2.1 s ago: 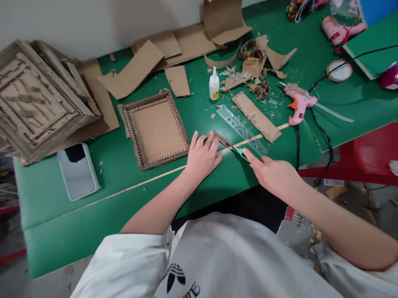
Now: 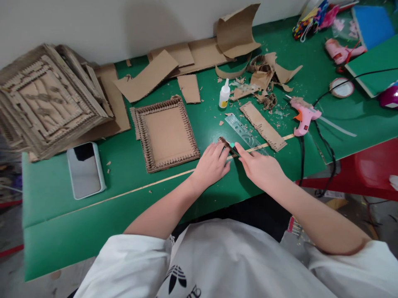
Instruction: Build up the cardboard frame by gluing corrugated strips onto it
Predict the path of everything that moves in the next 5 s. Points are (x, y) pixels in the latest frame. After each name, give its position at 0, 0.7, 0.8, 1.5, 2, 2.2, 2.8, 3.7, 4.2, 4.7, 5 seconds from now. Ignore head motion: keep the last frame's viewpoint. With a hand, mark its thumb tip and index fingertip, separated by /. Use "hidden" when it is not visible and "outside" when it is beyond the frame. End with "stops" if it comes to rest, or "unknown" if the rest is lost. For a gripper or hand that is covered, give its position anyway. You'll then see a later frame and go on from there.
green and black utility knife: (236, 149) (237, 150) (238, 151) (244, 157) (248, 163) (249, 163) (254, 168) (236, 149) (235, 151) (239, 154) (242, 157)
right hand: (243, 159)/(237, 144) (247, 162)/(237, 146) (247, 164)/(238, 148) (253, 170)/(244, 154) (258, 175)/(248, 159) (260, 177)/(249, 161) (265, 179)/(254, 165) (242, 160)/(237, 145) (245, 164)/(235, 148) (250, 167)/(239, 150) (253, 170)/(242, 154)

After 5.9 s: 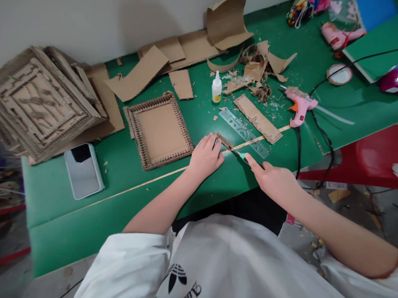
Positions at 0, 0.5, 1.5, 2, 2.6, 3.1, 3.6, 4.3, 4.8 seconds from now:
green and black utility knife: (246, 159) (250, 161) (234, 121) (225, 112) stops
narrow corrugated cardboard strip: (224, 141) (225, 140) (227, 140) (217, 130) (216, 130) (218, 134) (223, 144) stops
left hand: (220, 152)/(221, 141) (221, 151)/(220, 141) (222, 140)/(223, 143) (215, 137)/(216, 131) (211, 134)/(215, 127) (217, 139)/(217, 133) (218, 153)/(226, 150) (227, 156)/(226, 146) (225, 153)/(223, 141)
right hand: (258, 171)/(246, 156) (262, 172)/(250, 159) (239, 123)/(237, 112) (220, 133)/(216, 127) (220, 133)/(217, 128) (223, 137)/(219, 133) (224, 152)/(216, 133) (230, 153)/(224, 137) (227, 151)/(222, 135)

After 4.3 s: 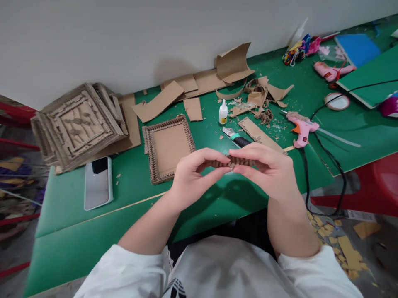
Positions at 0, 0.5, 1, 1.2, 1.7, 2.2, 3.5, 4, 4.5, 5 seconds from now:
left hand: (231, 172)/(229, 163) (228, 169)/(227, 159) (227, 168)/(226, 157) (227, 171)/(229, 159) (224, 166)/(225, 154) (227, 173)/(227, 158) (221, 165)/(227, 154) (223, 167)/(227, 149) (226, 171)/(230, 156) (224, 167)/(227, 161)
right hand: (234, 169)/(227, 155) (230, 168)/(226, 153) (230, 167)/(224, 152) (231, 168)/(223, 156) (231, 166)/(228, 150) (233, 167)/(228, 154) (234, 163)/(225, 155) (236, 160)/(229, 155) (230, 167)/(222, 160) (231, 166)/(226, 159)

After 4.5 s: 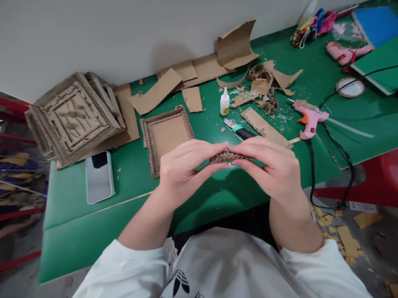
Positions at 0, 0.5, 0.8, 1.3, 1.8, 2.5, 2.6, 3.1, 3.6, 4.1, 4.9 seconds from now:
narrow corrugated cardboard strip: (226, 156) (226, 156) (228, 157) (221, 154) (222, 151) (217, 151) (217, 150) (218, 153) (215, 149) (218, 151) (221, 142)
left hand: (228, 165)/(233, 149) (226, 160)/(230, 155) (229, 163)/(230, 152) (233, 161)/(230, 147) (228, 157)/(226, 141) (227, 156)/(221, 137) (226, 156)/(221, 136) (229, 159)/(227, 140) (224, 153)/(222, 140) (224, 154)/(224, 147) (219, 141)/(220, 130)
right hand: (233, 160)/(224, 154) (233, 160)/(228, 152) (237, 156)/(231, 153) (239, 152)/(232, 155) (249, 143)/(241, 143) (248, 143)/(242, 144) (250, 144)/(244, 141) (235, 154)/(231, 155) (251, 132)/(243, 129) (234, 151)/(229, 149) (231, 143)/(229, 147)

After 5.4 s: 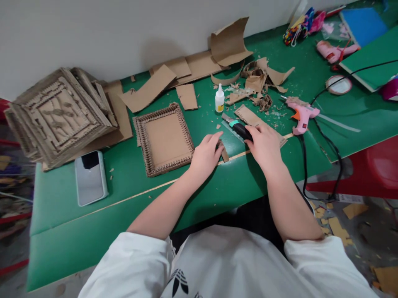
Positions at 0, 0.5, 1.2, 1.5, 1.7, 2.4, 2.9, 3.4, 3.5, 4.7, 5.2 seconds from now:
green and black utility knife: (239, 129) (239, 149) (233, 154) (232, 157) (234, 157) (236, 162) (240, 173) (246, 181) (247, 183) (245, 159) (239, 159)
left hand: (221, 146)/(222, 134) (224, 157)/(228, 153) (224, 155)/(227, 151) (223, 152)/(224, 151) (223, 151)/(224, 149) (224, 150)/(222, 151) (224, 149)/(223, 151) (223, 149)/(223, 151) (223, 149)/(223, 151) (216, 151)/(217, 153) (215, 153)/(217, 154)
right hand: (247, 139)/(244, 126) (249, 157)/(241, 145) (244, 170)/(236, 155) (239, 174)/(235, 159) (240, 176)/(235, 160) (244, 182)/(236, 165) (251, 194)/(243, 176) (258, 202)/(249, 185) (262, 204)/(251, 187) (256, 168)/(255, 160) (249, 168)/(244, 156)

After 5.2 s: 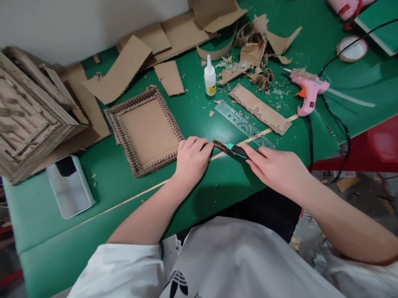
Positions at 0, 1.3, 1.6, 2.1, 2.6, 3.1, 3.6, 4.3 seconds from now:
green and black utility knife: (238, 151) (241, 163) (243, 166) (251, 174) (260, 179) (235, 120) (214, 110) (214, 110)
narrow corrugated cardboard strip: (223, 148) (222, 150) (222, 150) (223, 150) (223, 150) (227, 151) (211, 138) (200, 156)
left hand: (210, 145)/(213, 146) (210, 144)/(211, 147) (210, 142)/(210, 146) (209, 143)/(211, 149) (209, 143)/(210, 147) (227, 150)/(225, 148) (217, 144)/(212, 141) (198, 140)/(195, 138)
right hand: (251, 160)/(244, 146) (267, 178)/(241, 160) (275, 185)/(247, 164) (278, 189)/(254, 171) (279, 194)/(264, 177) (245, 135)/(240, 116) (210, 128)/(207, 125) (196, 147)/(203, 142)

